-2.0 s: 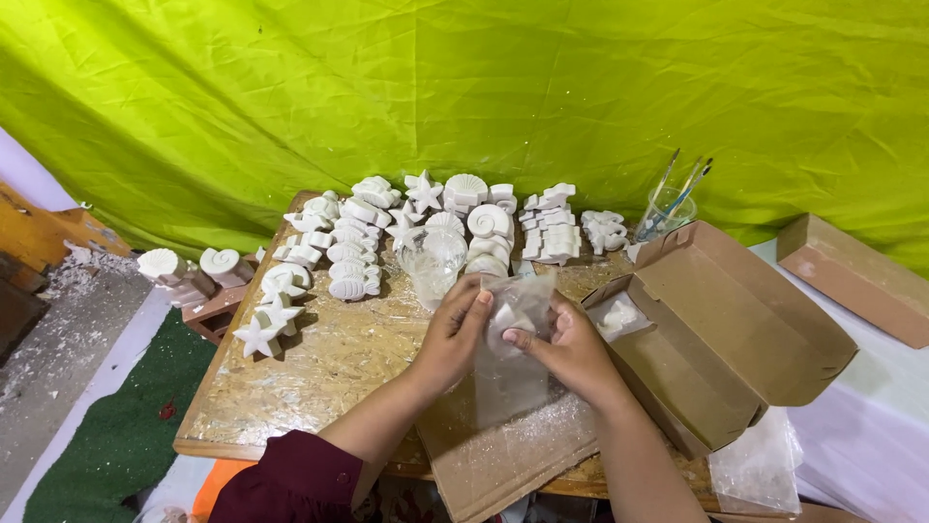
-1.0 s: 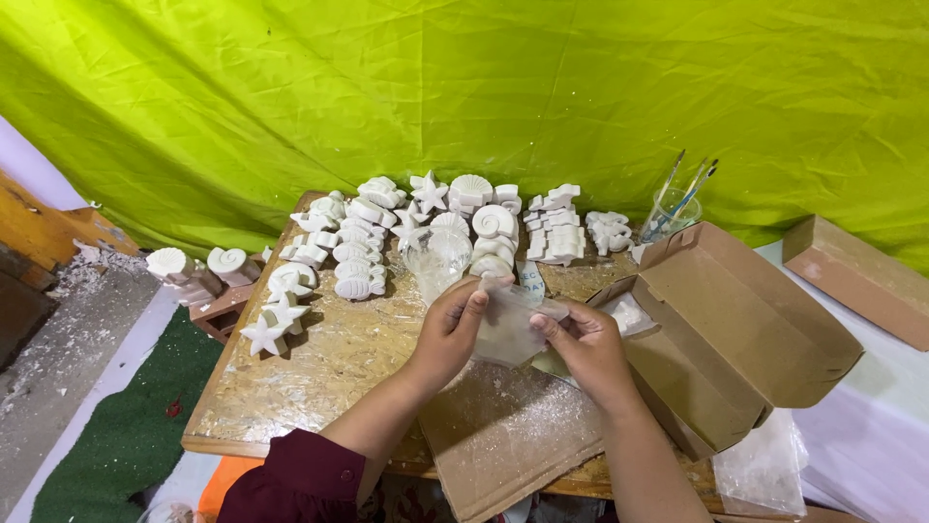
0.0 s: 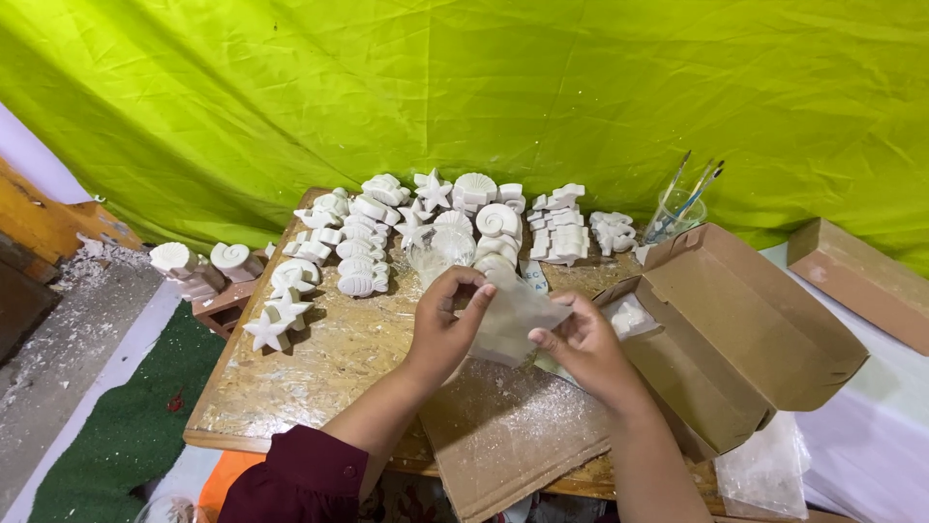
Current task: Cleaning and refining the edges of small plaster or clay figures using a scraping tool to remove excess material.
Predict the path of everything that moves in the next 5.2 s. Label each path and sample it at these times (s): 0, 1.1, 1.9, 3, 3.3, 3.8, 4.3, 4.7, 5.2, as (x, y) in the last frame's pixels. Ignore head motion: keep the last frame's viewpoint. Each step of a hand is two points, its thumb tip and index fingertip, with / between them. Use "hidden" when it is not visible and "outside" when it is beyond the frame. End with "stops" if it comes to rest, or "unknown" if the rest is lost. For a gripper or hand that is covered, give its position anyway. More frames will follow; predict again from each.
clear plastic bag with spiral plaster shell: (515, 323) (502, 398) (500, 399) (498, 402) (499, 396) (510, 414) (517, 423) (505, 416) (496, 418)
left hand: (492, 288)/(488, 291) (474, 416)/(472, 402) (478, 466)/(496, 433) (479, 463)/(478, 432) (481, 444)/(480, 424) (483, 446)/(479, 428) (490, 447)/(495, 429) (475, 438)/(489, 422) (486, 441)/(485, 418)
right hand: (532, 336)/(543, 322) (537, 425)/(550, 434) (523, 441)/(516, 413) (513, 467)/(499, 429) (525, 451)/(505, 421) (547, 433)/(537, 420) (549, 424)/(547, 406) (500, 465)/(493, 426) (502, 450)/(504, 398)

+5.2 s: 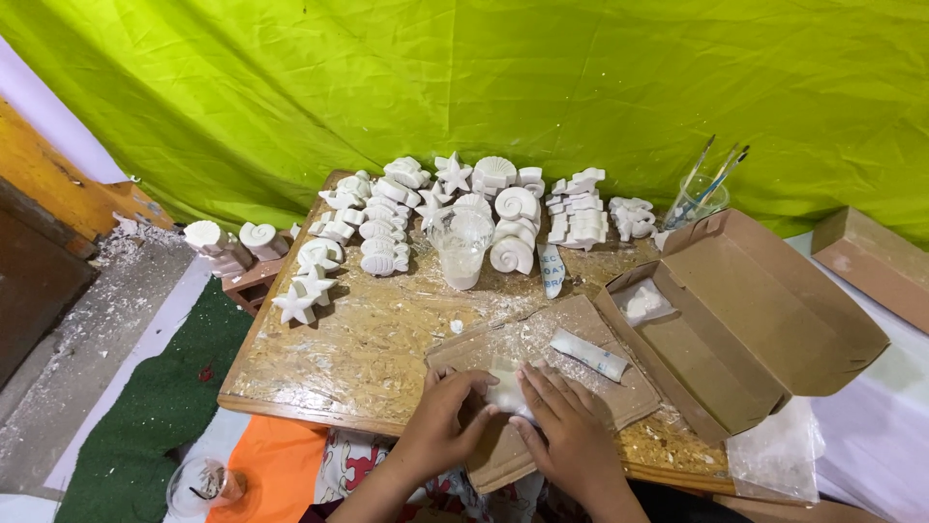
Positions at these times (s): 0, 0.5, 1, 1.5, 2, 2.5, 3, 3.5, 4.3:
clear plastic bag with spiral plaster shell: (509, 392) (498, 389) (496, 386) (501, 393) (521, 389) (523, 390) (522, 392) (539, 381) (698, 322)
left hand: (499, 413)/(498, 392) (487, 389)/(487, 393) (487, 392)/(492, 383) (483, 393)/(492, 388) (513, 421)/(513, 382) (506, 393)/(509, 370) (506, 396)/(511, 372) (506, 401)/(500, 367) (504, 389)/(506, 379)
right hand: (515, 423)/(518, 373) (500, 439)/(493, 384) (497, 436)/(493, 385) (501, 432)/(495, 388) (520, 416)/(522, 374) (525, 425)/(531, 379) (537, 423)/(538, 381) (552, 407)/(562, 390) (713, 325)/(732, 314)

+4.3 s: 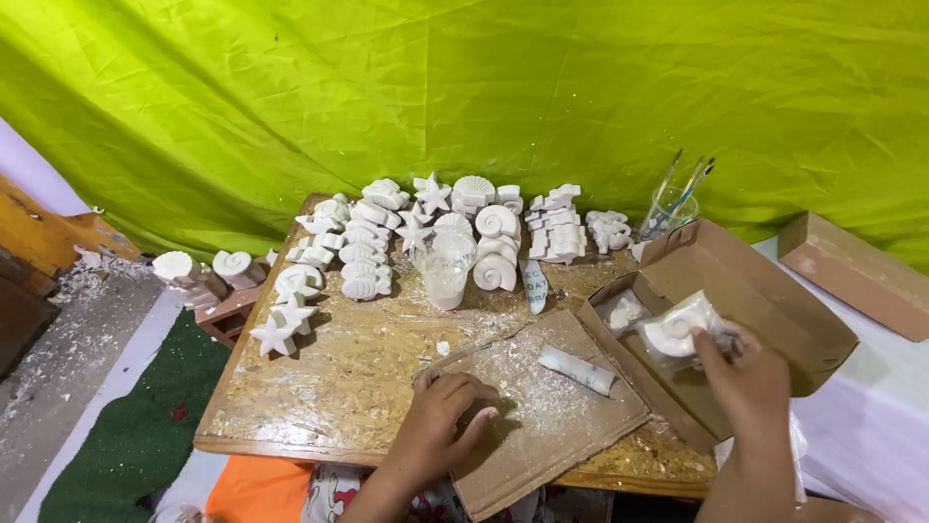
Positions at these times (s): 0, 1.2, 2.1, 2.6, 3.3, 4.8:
clear plastic bag with spiral plaster shell: (679, 333) (644, 339) stops
rolled sandpaper scraping tool: (576, 369) (573, 367) (560, 369) (561, 371) (560, 372) (542, 399)
white plaster starfish: (271, 336) (271, 336) (271, 336) (258, 341) (254, 344) (507, 376)
left hand: (495, 413)/(495, 402) (492, 407)/(495, 395) (335, 335)/(290, 306) (308, 338)/(248, 315) (283, 344)/(262, 321) (494, 381)/(510, 373)
right hand: (694, 335)/(710, 323) (593, 387)/(591, 356) (565, 391)/(565, 366) (563, 390)/(562, 369) (562, 391)/(562, 369) (534, 423)/(529, 395)

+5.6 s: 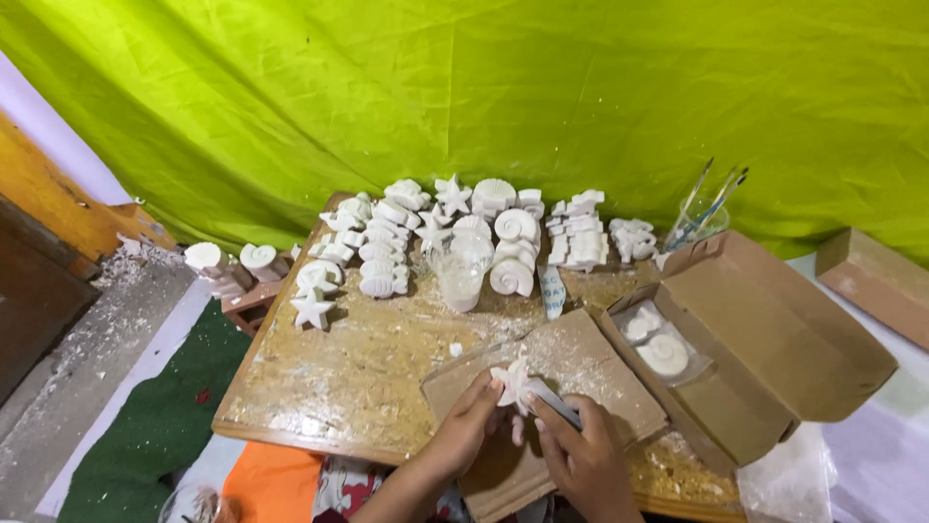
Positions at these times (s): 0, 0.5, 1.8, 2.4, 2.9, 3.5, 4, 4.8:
rolled sandpaper scraping tool: (553, 402) (550, 411) (556, 418) (544, 429) (561, 411) (568, 404) (564, 408) (574, 408)
white plaster starfish: (514, 384) (518, 381) (522, 391) (526, 390) (524, 392) (524, 393) (523, 393) (535, 412)
left hand: (502, 381)/(520, 398) (507, 383)/(525, 408) (509, 386)/(529, 392) (513, 389)/(531, 394) (514, 393)/(530, 400) (512, 391)/(529, 390) (511, 393)/(531, 388) (523, 403)/(542, 404)
right hand: (547, 427)/(535, 398) (546, 432)/(532, 406) (543, 435)/(538, 408) (535, 440)/(523, 418) (544, 429)/(540, 404) (553, 423)/(551, 393) (550, 428)/(545, 400) (559, 425)/(555, 401)

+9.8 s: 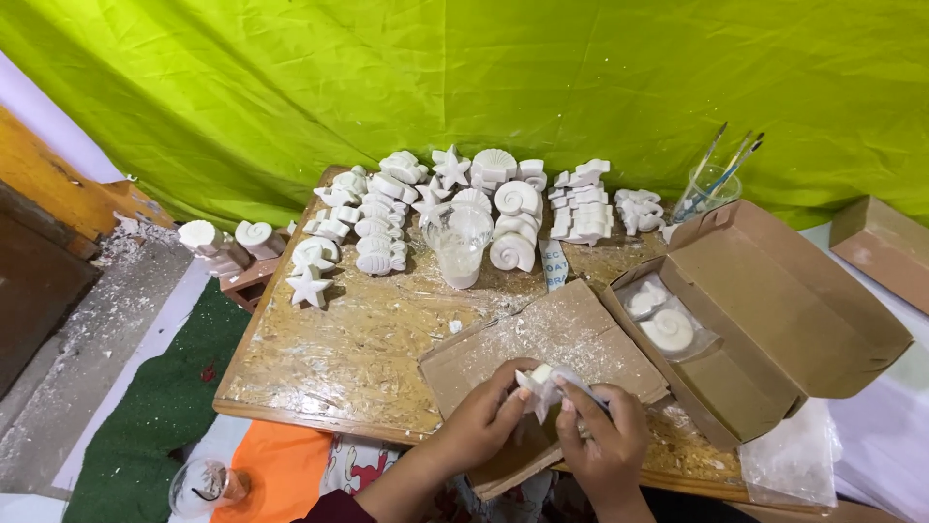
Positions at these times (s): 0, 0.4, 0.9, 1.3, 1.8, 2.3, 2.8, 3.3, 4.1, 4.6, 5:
rolled sandpaper scraping tool: (579, 386) (573, 385) (557, 396) (575, 383) (584, 379) (573, 379) (560, 393) (561, 397) (558, 402) stops
white plaster starfish: (540, 388) (537, 392) (531, 385) (536, 389) (520, 366) (511, 356) (516, 373) (517, 383) stops
left hand: (529, 393)/(544, 373) (526, 391)/(544, 379) (520, 383)/(540, 375) (522, 383)/(542, 378) (510, 372)/(525, 344) (504, 365)/(506, 326) (527, 403)/(518, 339) (530, 412)/(531, 359) (536, 410)/(532, 368) (538, 418)/(535, 370) (524, 409)/(529, 363)
right hand: (566, 407)/(566, 383) (561, 406)/(559, 382) (548, 411)/(538, 390) (562, 396)/(561, 375) (579, 402)/(576, 375) (565, 399)/(560, 373) (552, 412)/(547, 388) (554, 414)/(546, 393) (552, 417)/(540, 396) (557, 420)/(544, 401) (557, 422)/(543, 404)

